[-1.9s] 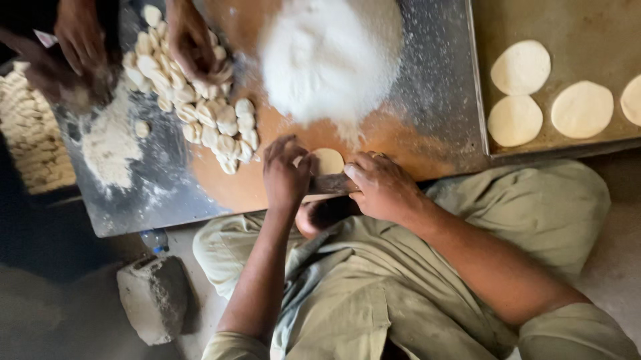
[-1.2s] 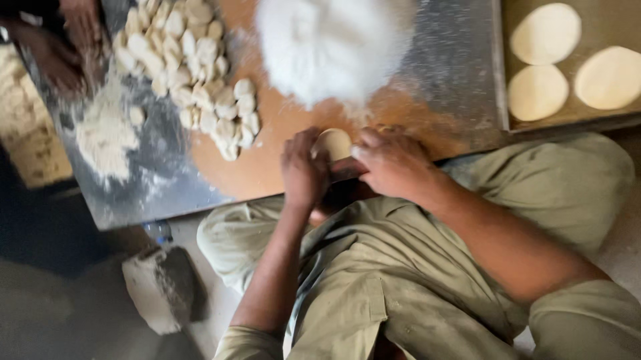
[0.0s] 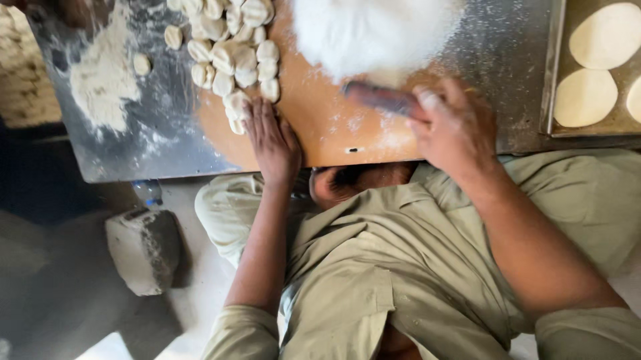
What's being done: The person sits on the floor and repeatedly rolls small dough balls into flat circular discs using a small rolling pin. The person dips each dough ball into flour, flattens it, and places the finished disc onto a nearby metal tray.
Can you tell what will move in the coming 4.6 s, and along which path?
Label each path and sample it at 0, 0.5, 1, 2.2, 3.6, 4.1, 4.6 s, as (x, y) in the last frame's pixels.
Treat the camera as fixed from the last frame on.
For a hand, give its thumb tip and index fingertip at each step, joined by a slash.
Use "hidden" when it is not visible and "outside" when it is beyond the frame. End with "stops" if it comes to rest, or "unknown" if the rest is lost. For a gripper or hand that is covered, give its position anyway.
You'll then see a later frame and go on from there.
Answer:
small wooden rolling pin: (393, 102) (380, 99) (371, 165) (378, 143) hidden hidden (368, 136)
piece of dough: (239, 122) (254, 102) (351, 80) (360, 113) hidden hidden hidden
piece of dough: hidden hidden (234, 120) (234, 120) (234, 120) (234, 120) (217, 124)
left hand: (285, 118)/(266, 97) (255, 107)/(251, 92) (367, 112)/(362, 74) (356, 113)/(357, 97) outside outside (253, 107)/(216, 89)
right hand: (411, 125)/(421, 93) (398, 127)/(407, 96) (393, 159)/(382, 146) (395, 158)/(391, 137) (388, 165)/(391, 146) (378, 151)/(379, 141) (394, 148)/(393, 121)

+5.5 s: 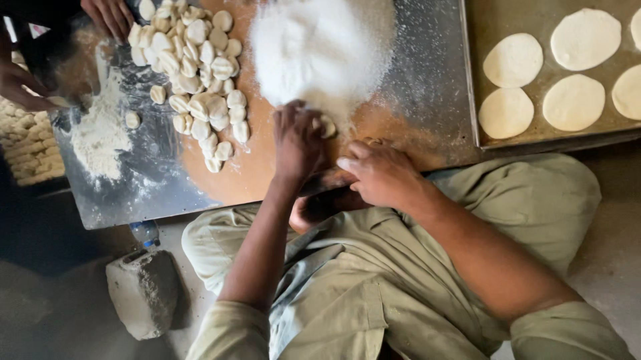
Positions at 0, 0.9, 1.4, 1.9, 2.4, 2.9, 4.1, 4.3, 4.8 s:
piece of dough: (324, 126) (330, 158) (333, 152) (326, 163) (332, 150) hidden hidden hidden hidden
piece of dough: hidden hidden hidden hidden hidden hidden (244, 144) (302, 127) (323, 123)
left hand: (314, 131)/(311, 113) (313, 145)/(284, 115) (321, 156)/(324, 132) (299, 118)/(297, 120) (312, 152)/(315, 136) (482, 6)/outside (257, 152)/(258, 141) (301, 137)/(305, 124) (330, 149)/(325, 121)
right hand: (353, 189)/(345, 166) (347, 185)/(349, 160) (354, 180)/(352, 159) (343, 176)/(352, 157) (355, 189)/(353, 163) (357, 179)/(355, 173) (354, 187)/(346, 169) (356, 191)/(346, 174) (360, 190)/(350, 172)

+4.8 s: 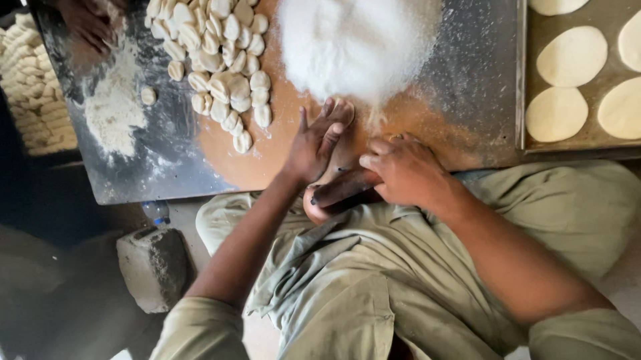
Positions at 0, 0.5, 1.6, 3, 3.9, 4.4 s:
small wooden rolling pin: (356, 182) (356, 133) (347, 145) hidden (348, 180) (353, 190)
piece of dough: (342, 111) (342, 143) (339, 141) hidden hidden hidden
piece of dough: hidden hidden hidden hidden (333, 131) (341, 114)
left hand: (348, 140)/(344, 109) (326, 63)/(293, 30) (319, 99)/(311, 101) (453, 80)/(457, 42) (315, 126)/(319, 113) (355, 151)/(353, 115)
right hand: (377, 185)/(367, 166) (363, 146)/(375, 127) (359, 160)/(370, 142) (369, 178)/(364, 167) (373, 187)/(360, 164) (380, 184)/(364, 169)

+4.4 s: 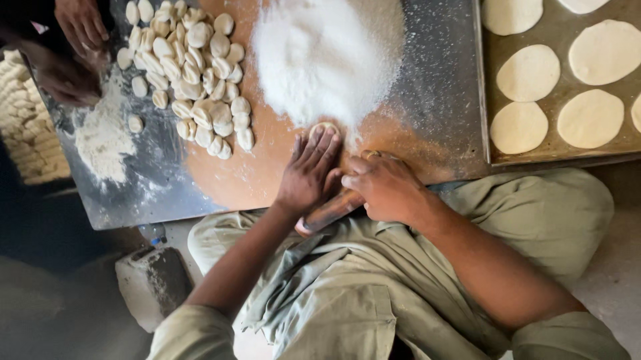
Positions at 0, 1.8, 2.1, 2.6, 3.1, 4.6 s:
small wooden rolling pin: (340, 205) hidden hidden (322, 187) (353, 177) (353, 186)
right hand: (365, 198)/(350, 185) (375, 182)/(365, 171) (363, 188)/(357, 182) (342, 195)/(344, 180) outside outside

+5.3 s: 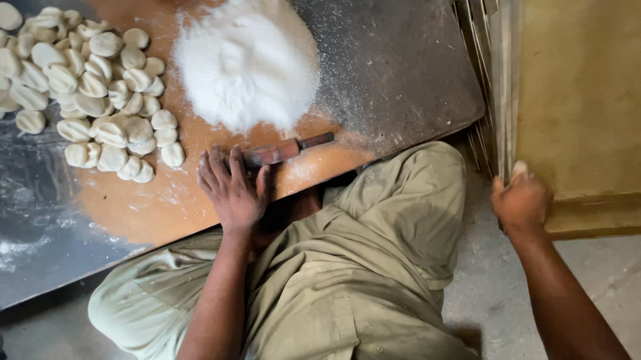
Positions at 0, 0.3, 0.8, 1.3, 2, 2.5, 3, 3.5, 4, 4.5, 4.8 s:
small wooden rolling pin: (278, 152) (279, 152) (281, 157) (282, 151) (267, 157) (273, 152) (277, 177) (272, 165) (268, 159) (261, 156) (271, 144)
stack of empty metal trays: (581, 115) (513, 84) (432, 43) (433, 40) (409, 63) stops
piece of dough: hidden hidden hidden hidden hidden (151, 152) (236, 116) (256, 153) (253, 143) (250, 150) (254, 139)
left hand: (264, 166)/(233, 147) (265, 168)/(234, 147) (266, 169)/(235, 148) (269, 167)/(238, 147) (178, 163)/(150, 147) (177, 158)/(169, 142) (260, 147)/(248, 112) (247, 150)/(214, 119) (236, 134)/(225, 118) (218, 125)/(214, 123) (228, 110)/(224, 105)
right hand: (496, 178)/(515, 180) (469, 165)/(481, 157) (377, 97)/(387, 88) (369, 88)/(388, 75) (281, 170)/(277, 142) (290, 166)/(286, 138) (297, 183)/(282, 159) (285, 173)/(282, 147) (286, 161)/(281, 137) (276, 164)/(278, 145) (281, 159)/(284, 134)

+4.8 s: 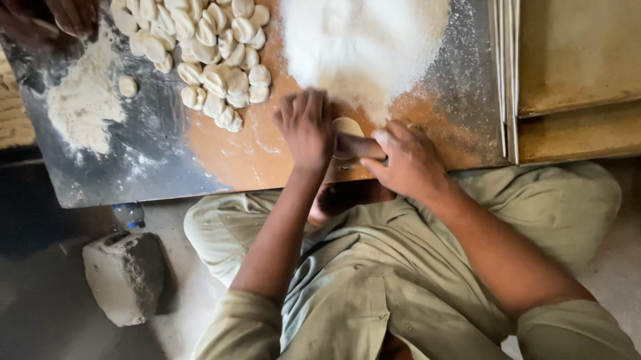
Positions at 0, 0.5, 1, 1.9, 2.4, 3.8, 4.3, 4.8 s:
small wooden rolling pin: (361, 146) (350, 171) (342, 155) (387, 146) (417, 136) (364, 166) (371, 181) (371, 134)
piece of dough: (346, 137) (403, 88) (553, 79) stops
piece of dough: hidden hidden hidden hidden hidden (333, 114) (360, 110) (361, 146)
left hand: (327, 105)/(325, 100) (406, 95)/(404, 90) (474, 289)/(481, 291) (481, 271)/(487, 263) (420, 230)/(426, 219) (326, 129)/(335, 118) (365, 140)/(367, 110) (340, 82)/(320, 55)
right hand: (366, 163)/(377, 138) (360, 184)/(362, 160) (358, 156)/(363, 144) (388, 160)/(407, 130) (417, 154)/(443, 137) (380, 180)/(376, 152) (394, 183)/(384, 160) (383, 144)/(396, 122)

